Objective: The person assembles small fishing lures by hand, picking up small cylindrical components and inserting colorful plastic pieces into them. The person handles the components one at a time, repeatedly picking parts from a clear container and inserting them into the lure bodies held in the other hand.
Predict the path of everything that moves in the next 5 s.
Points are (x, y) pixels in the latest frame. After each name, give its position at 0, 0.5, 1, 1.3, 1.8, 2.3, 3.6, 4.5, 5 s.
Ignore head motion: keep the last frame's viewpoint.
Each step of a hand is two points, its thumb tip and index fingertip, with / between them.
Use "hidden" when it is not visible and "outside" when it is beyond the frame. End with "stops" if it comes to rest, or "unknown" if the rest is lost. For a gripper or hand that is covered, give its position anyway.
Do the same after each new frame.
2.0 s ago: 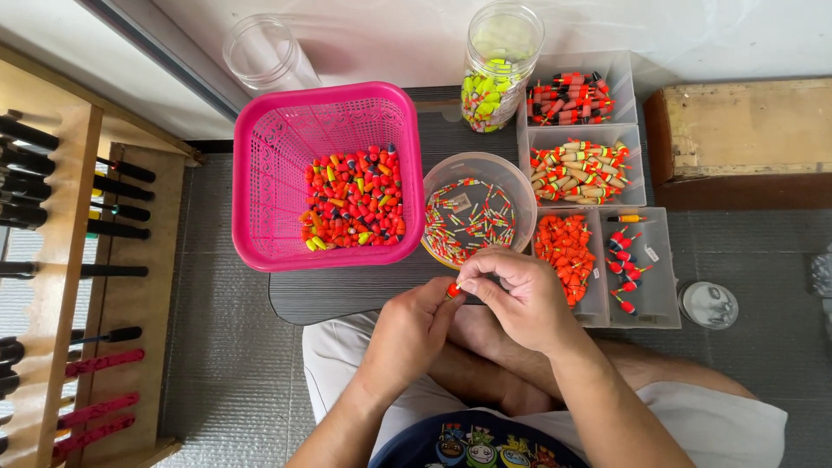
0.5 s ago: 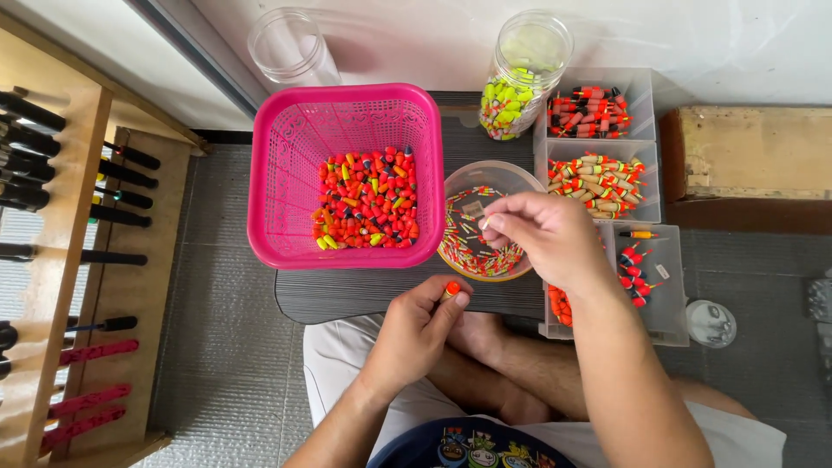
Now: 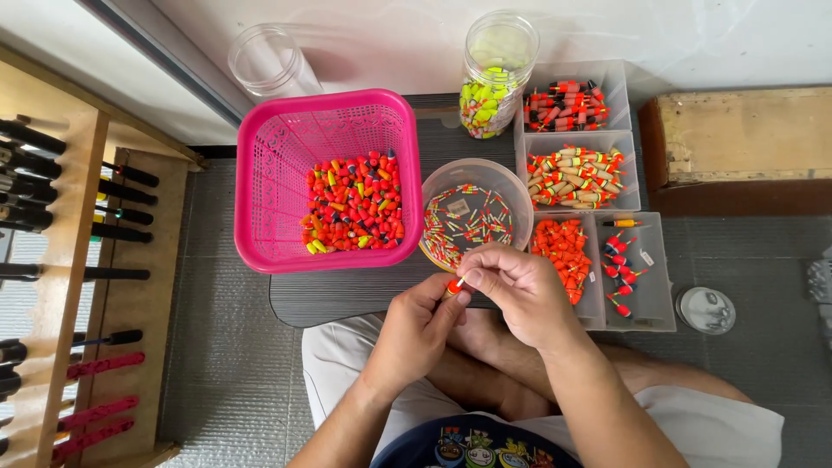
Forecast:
orange-tipped wooden float body: (452, 287) (456, 291) (452, 295) (436, 302) (436, 304) (436, 303) (428, 293) (455, 291) (458, 288)
thin striped float stem: hidden hidden hidden hidden hidden hidden (443, 223) (457, 259) (466, 281)
left hand: (464, 293)/(470, 302) (464, 299)/(470, 295) (461, 301)/(467, 306) (446, 308)/(452, 311) (447, 308)/(453, 315) (445, 309)/(452, 310) (440, 299)/(447, 299) (460, 299)/(447, 310) (469, 297)/(480, 287)
right hand: (471, 271)/(464, 274) (471, 277)/(467, 283) (489, 207)/(491, 219) (468, 199)/(456, 212) (444, 206)/(451, 222) (434, 226)/(448, 227) (450, 220)/(441, 218) (467, 279)/(456, 285) (474, 276)/(469, 280)

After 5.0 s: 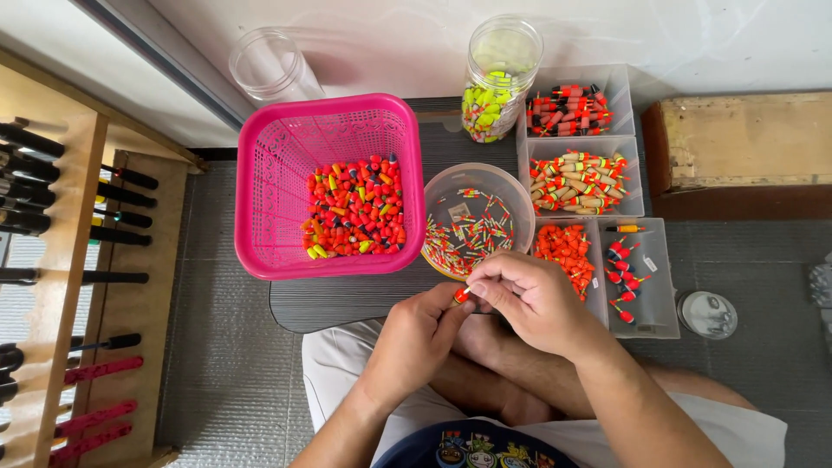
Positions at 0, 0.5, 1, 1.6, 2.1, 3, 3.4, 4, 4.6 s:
orange-tipped wooden float body: (460, 296) (461, 299) (463, 306) (447, 310) (433, 316) (432, 305) (449, 292) (454, 292) (460, 289)
thin striped float stem: hidden hidden hidden hidden hidden (453, 211) (456, 287) (462, 287) (468, 284)
left hand: (471, 306)/(482, 296) (475, 308)/(479, 313) (477, 314)/(460, 328) (455, 318)/(459, 318) (441, 325)/(449, 322) (441, 315)/(447, 310) (458, 301)/(469, 294) (456, 303)/(446, 306) (465, 302)/(461, 295)
right hand: (476, 285)/(471, 289) (481, 288)/(477, 292) (482, 308)/(478, 305) (487, 212)/(483, 210) (482, 198)/(483, 214) (467, 215)/(460, 213) (466, 282)/(457, 287) (468, 284)/(462, 280) (476, 279)/(471, 289)

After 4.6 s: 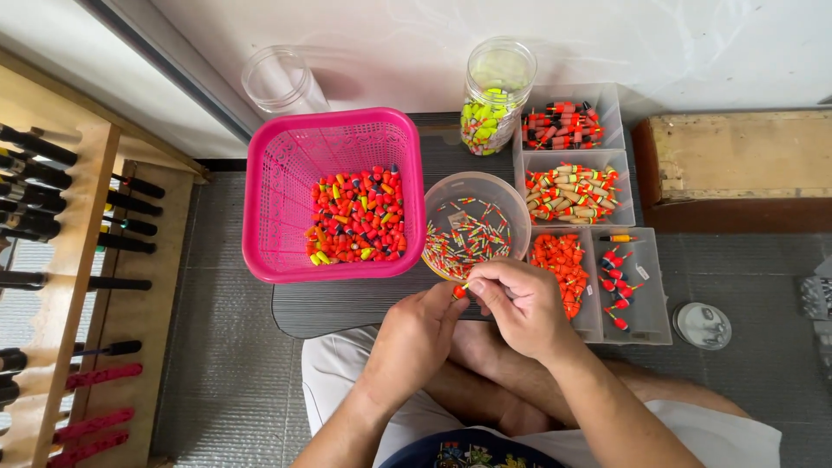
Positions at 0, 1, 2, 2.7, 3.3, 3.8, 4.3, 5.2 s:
orange-tipped wooden float body: (459, 291) (464, 295) (457, 298) (307, 202) (392, 304) (427, 329) (431, 332) (433, 325)
thin striped float stem: (467, 285) (471, 289) (467, 294) (517, 240) hidden hidden hidden hidden
left hand: (464, 303)/(460, 297) (465, 306)/(459, 309) (468, 307)/(480, 302) (310, 211)/(310, 196) (404, 311)/(415, 323) (435, 337)/(442, 332) (440, 339)/(446, 335) (442, 333)/(448, 328)
right hand: (474, 279)/(470, 290) (478, 283)/(472, 299) (474, 292)/(468, 299) (527, 239)/(523, 237) (468, 211)/(463, 223) (491, 240)/(470, 242) (475, 245)/(471, 249) (462, 236)/(464, 239)

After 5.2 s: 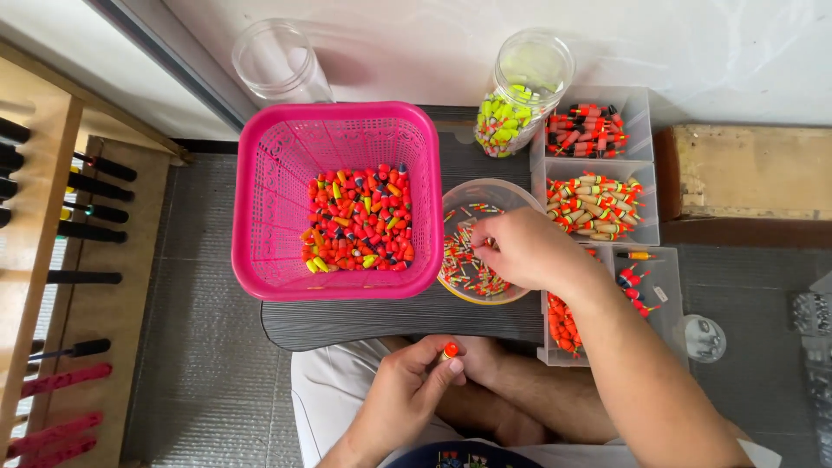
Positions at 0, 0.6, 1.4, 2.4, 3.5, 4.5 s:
orange-tipped wooden float body: (450, 351) (460, 315) (467, 304) (477, 313) (461, 342) (467, 305)
thin striped float stem: hidden (479, 240) (494, 256) (486, 305) hidden hidden
left hand: (460, 361)/(465, 354) (472, 324)/(477, 320) (478, 315)/(483, 310) (488, 326)/(496, 307) (472, 343)/(479, 344) (480, 312)/(486, 299)
right hand: (479, 249)/(480, 252) (481, 240)/(483, 246) (500, 262)/(490, 247) (488, 301)/(486, 300) (494, 263)/(491, 271) (511, 274)/(499, 264)

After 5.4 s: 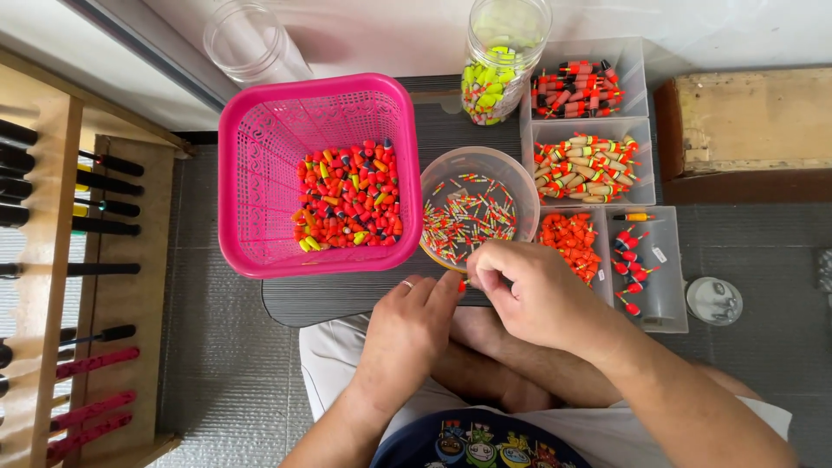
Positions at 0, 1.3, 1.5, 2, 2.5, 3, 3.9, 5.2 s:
orange-tipped wooden float body: (462, 286) (468, 286) (468, 281) (448, 270) (461, 294) (469, 300) (475, 303) (474, 309)
thin striped float stem: (468, 279) hidden hidden (454, 259) (470, 291) (482, 287) (487, 304) hidden
left hand: (457, 294)/(456, 278) (471, 297)/(469, 278) (473, 293)/(473, 274) (453, 278)/(470, 273) (459, 293)/(473, 322) (488, 308)/(490, 295) (472, 313)/(469, 298) (471, 315)/(460, 326)
right hand: (489, 277)/(500, 291) (477, 271)/(479, 297) (482, 270)/(479, 303) (519, 256)/(493, 242) (477, 291)/(473, 288) (494, 281)/(475, 278) (494, 304)/(499, 306) (490, 307)/(495, 329)

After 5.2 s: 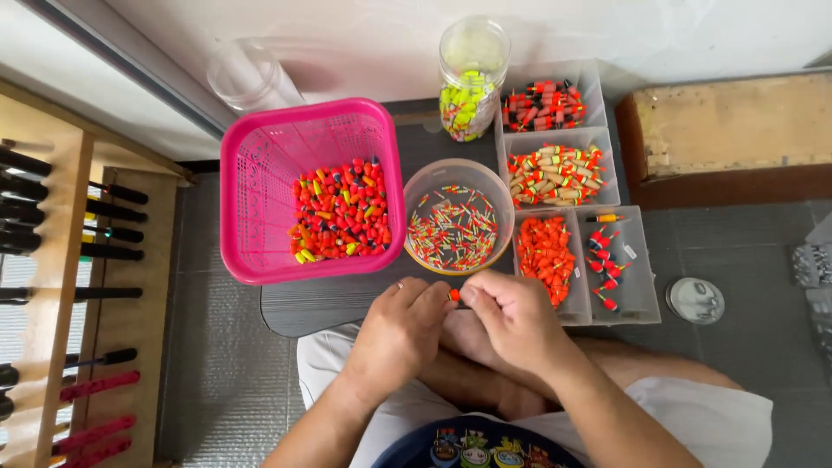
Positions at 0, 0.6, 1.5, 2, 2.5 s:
thin striped float stem: hidden (501, 237) (458, 290) (462, 284) (467, 278)
left hand: (451, 301)/(441, 311) (457, 288)/(456, 273) (447, 300)/(449, 285) (448, 301)/(448, 286) (455, 293)/(453, 276)
right hand: (467, 291)/(473, 313) (505, 217)/(497, 236) (469, 279)/(456, 271) (469, 285)/(460, 281) (499, 272)/(475, 275)

